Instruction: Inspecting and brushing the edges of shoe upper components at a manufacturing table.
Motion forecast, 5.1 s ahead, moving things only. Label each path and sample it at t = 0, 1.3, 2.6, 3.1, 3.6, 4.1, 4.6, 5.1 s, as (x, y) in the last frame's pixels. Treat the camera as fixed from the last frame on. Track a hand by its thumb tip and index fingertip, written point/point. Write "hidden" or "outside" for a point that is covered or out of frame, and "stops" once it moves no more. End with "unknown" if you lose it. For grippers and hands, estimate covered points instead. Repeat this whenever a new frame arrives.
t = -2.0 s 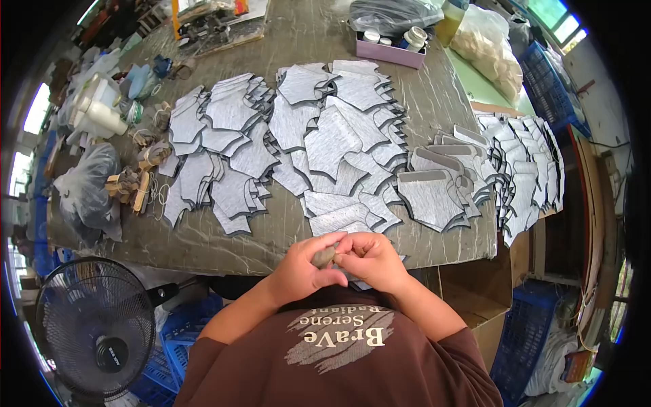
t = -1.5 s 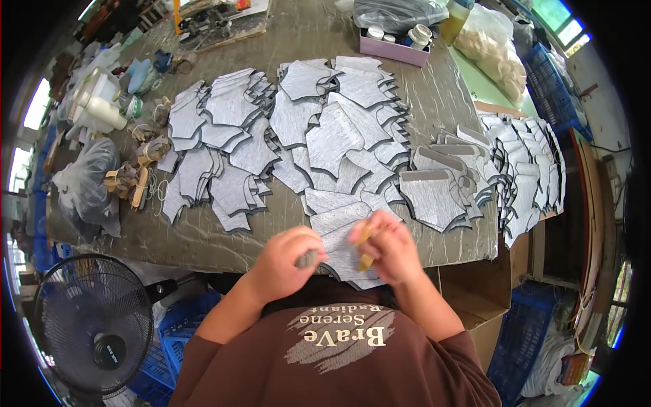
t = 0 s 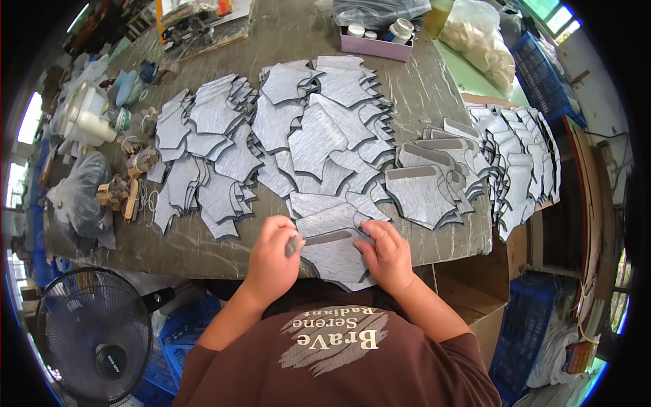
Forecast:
bundle of gray adhesive strips: (293, 245) (314, 254) (287, 212) (292, 211) (281, 218) (274, 229) (311, 237) (286, 240)
gray fabric shoe piece: (336, 256) (419, 203) (419, 203) (419, 203) (419, 203) (419, 203) (419, 203) hidden
gray fabric shoe piece: (328, 221) (328, 221) (328, 235) (328, 236) (335, 238) (343, 225) (359, 213) (416, 200)
gray adhesive strip: (328, 238) (413, 181) (413, 181) (413, 181) (413, 181) (413, 181) (413, 181) hidden
gray adhesive strip: hidden hidden (326, 217) (325, 216) (334, 218) (345, 205) (369, 191) (410, 177)
left hand: (299, 244)/(296, 238) (338, 286)/(328, 230) (304, 220)/(296, 223) (303, 220)/(295, 220) (304, 216)/(299, 217) (301, 227)/(293, 221) (317, 244)/(313, 235) (299, 237)/(304, 230)
right hand: (359, 242)/(362, 228) (326, 255)/(324, 255) (343, 243)/(345, 236) (346, 240)/(350, 237) (369, 238)/(370, 214) (362, 223)/(367, 229) (379, 217)/(372, 209) (379, 237)/(383, 222)

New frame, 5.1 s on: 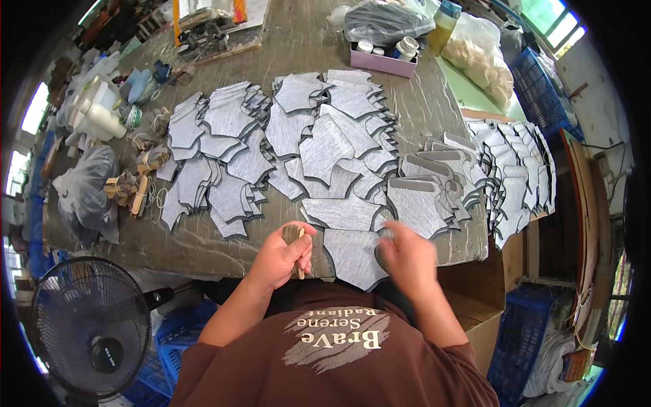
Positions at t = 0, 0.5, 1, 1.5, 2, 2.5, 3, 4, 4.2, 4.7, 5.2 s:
bundle of gray adhesive strips: (294, 242) (299, 250) (304, 256) (312, 247) (325, 253) (277, 239) (291, 230) (299, 238) (297, 239) (303, 239) (300, 242)
gray fabric shoe piece: (354, 257) (345, 270) (324, 246) (345, 220) (345, 220) (345, 220) (345, 233) (339, 262) (338, 261) (336, 263) (345, 258)
gray adhesive strip: hidden hidden hidden hidden hidden (323, 228) (331, 224) (337, 243) (335, 242) (331, 242) (345, 241)
yellow backing paper: hidden hidden hidden hidden (329, 269) (323, 248) (323, 248) hidden hidden hidden hidden
left hand: (308, 240)/(312, 234) (312, 250)/(318, 236) (308, 255)/(307, 226) (321, 256)/(323, 228) (328, 253)/(326, 243) (293, 238)/(291, 234) (306, 228)/(303, 229) (312, 245)/(308, 247) (312, 245)/(307, 248) (311, 245)/(303, 248) (315, 247)/(311, 246)
right hand: (382, 243)/(387, 229) (352, 256)/(357, 250) (326, 239)/(324, 234) (323, 249)/(327, 252) (337, 246)/(337, 250) (488, 270)/(492, 266) (331, 258)/(334, 247) (353, 270)/(352, 260) (352, 270)/(352, 260) (355, 271)/(353, 265) (365, 262)/(375, 236)

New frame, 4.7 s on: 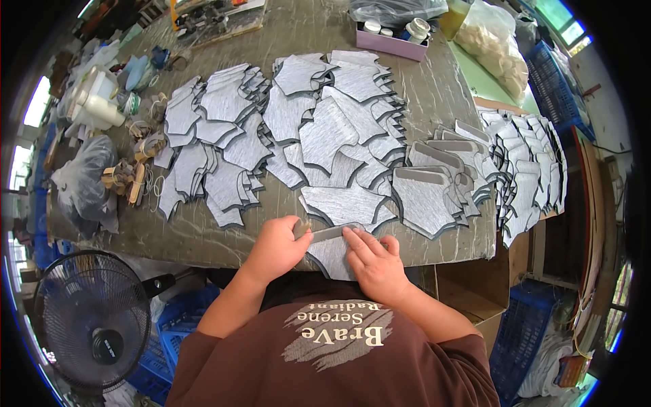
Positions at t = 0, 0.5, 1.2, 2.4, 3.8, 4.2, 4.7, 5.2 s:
bundle of gray adhesive strips: (302, 229) (298, 233) (304, 255) (320, 251) hidden (287, 274) (271, 257) (276, 232)
gray fabric shoe piece: (335, 255) (344, 251) (430, 210) stops
gray fabric shoe piece: hidden hidden (324, 196) (324, 196) (324, 196) (320, 192) (332, 234) (327, 244)
gray fabric shoe piece: (342, 206) (342, 206) (327, 240) hidden (341, 242) (341, 242) hidden hidden
gray adhesive strip: (331, 233) (345, 233) (423, 187) stops
gray adhesive strip: hidden hidden hidden hidden hidden (312, 322) (308, 277) (320, 228)
left hand: (310, 235)/(302, 237) (313, 238)/(310, 237) (313, 267)/(318, 248) (343, 277)/(337, 222) unknown
right hand: (355, 263)/(353, 257) (366, 255)/(377, 228) (353, 262)/(348, 251) (330, 252)/(329, 253) (357, 200)/(369, 187) (349, 193)/(358, 186) (363, 229)/(358, 222) (349, 252)/(348, 243)

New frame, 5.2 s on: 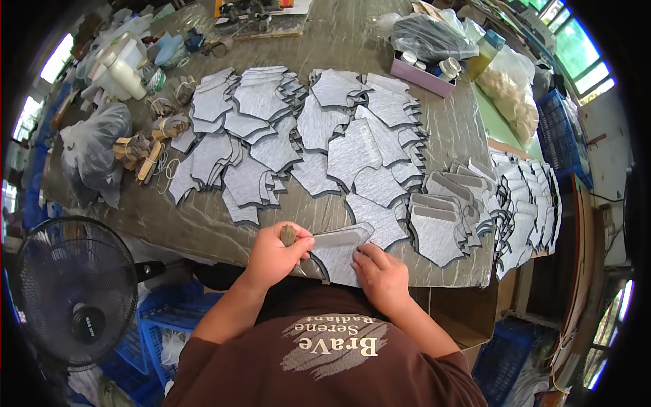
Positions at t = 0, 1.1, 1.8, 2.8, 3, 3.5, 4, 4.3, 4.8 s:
bundle of gray adhesive strips: (289, 236) (306, 233) (306, 246) (305, 229) (271, 230) (325, 257) (307, 244) (322, 255) (321, 267)
gray fabric shoe piece: (339, 255) (338, 257) (343, 254) (438, 237) stops
gray adhesive strip: (337, 238) (338, 237) (345, 238) (437, 215) stops
left hand: (309, 241)/(308, 241) (313, 238)/(308, 239) (319, 246)/(317, 244) (316, 233)/(318, 223) (294, 228)/(297, 219) (341, 280)/(340, 229) (325, 249)/(332, 234) (344, 281)/(335, 227) (330, 260)/(328, 252)
right hand: (356, 266)/(357, 257) (359, 268)/(361, 262) (356, 252)/(368, 229) (339, 261)/(341, 252) (335, 272)/(336, 258) (334, 260)/(336, 261) (339, 253)/(336, 253) (333, 256)/(332, 255) (339, 254)/(339, 259)

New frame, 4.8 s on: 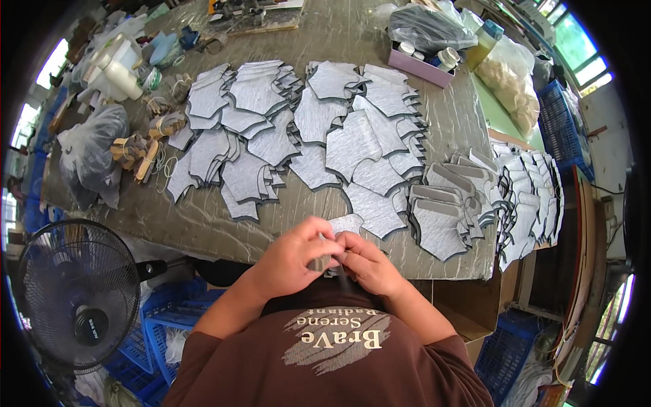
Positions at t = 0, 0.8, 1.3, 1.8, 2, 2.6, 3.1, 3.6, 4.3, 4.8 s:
bundle of gray adhesive strips: (321, 261) (293, 219) (300, 221) (296, 237) (305, 232) (300, 222) (317, 242) (329, 248) (287, 221) (302, 221)
gray fabric shoe piece: (344, 226) (334, 248) (333, 249) (334, 229) (335, 232) (426, 213) (438, 226) stops
gray fabric shoe piece: hidden hidden hidden (342, 249) (342, 249) (342, 249) (346, 246) (346, 225) (346, 225) (339, 248)
gray adhesive strip: (343, 277) (333, 225) (332, 226) (334, 226) (335, 230) (428, 205) (435, 205) stops
gray adhesive strip: hidden hidden hidden hidden hidden hidden hidden hidden (325, 222) (337, 228)
left hand: (330, 255)/(328, 247) (309, 228)/(305, 229) (306, 229)/(300, 230) (312, 236)/(307, 228) (313, 241)/(309, 225) (311, 232)/(310, 229) (341, 268)/(331, 216) (352, 272)/(346, 220) (304, 229)/(302, 230) (313, 228)/(306, 231)
right hand: (340, 249)/(340, 254) (346, 250)/(348, 245) (346, 249)/(350, 243) (354, 232)/(359, 223) (356, 233)/(360, 230) (443, 224)/(448, 224) (360, 238)/(358, 231) (337, 250)/(339, 252) (392, 225)/(394, 225) (357, 250)/(356, 243)

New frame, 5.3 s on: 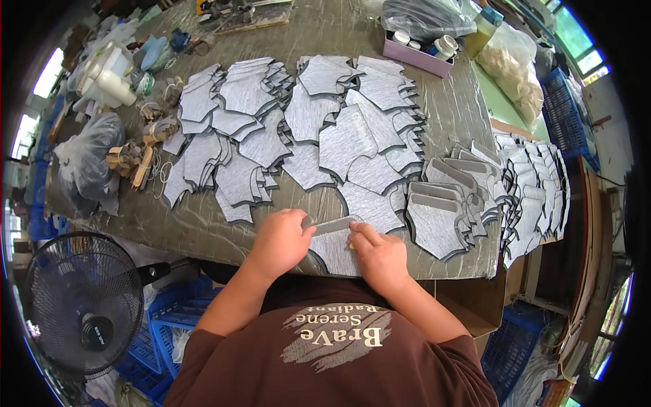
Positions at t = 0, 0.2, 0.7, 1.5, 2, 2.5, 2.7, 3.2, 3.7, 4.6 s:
bundle of gray adhesive strips: (306, 223) (306, 222) (301, 223) (293, 224) (263, 218) (328, 249) (327, 250) (323, 249) (305, 233) (263, 237)
gray fabric shoe piece: (335, 248) (337, 248) (439, 217) (429, 224) stops
gray fabric shoe piece: (345, 141) (345, 141) (345, 141) (348, 139) (322, 226) (308, 220) (308, 220) (308, 220) (308, 220) (319, 233)
gray adhesive strip: (334, 226) (335, 224) (441, 193) (426, 198) stops
gray adhesive strip: hidden hidden hidden hidden hidden hidden hidden hidden (328, 255) (312, 221)
left hand: (311, 230)/(301, 225) (310, 227)/(301, 220) (329, 180)/(335, 170) (308, 229)/(300, 216) (274, 219)/(282, 208) (347, 279)/(339, 222) (347, 278)/(339, 222) (344, 276)/(338, 221) (326, 239)/(333, 228) (279, 229)/(278, 231)
right hand: (355, 249)/(355, 242) (363, 246)/(362, 234) (468, 223)/(470, 214) (340, 182)/(344, 174) (360, 255)/(362, 251) (337, 255)/(338, 252) (338, 252)/(338, 252) (335, 247)/(334, 247) (346, 236)/(345, 241) (338, 254)/(332, 237)

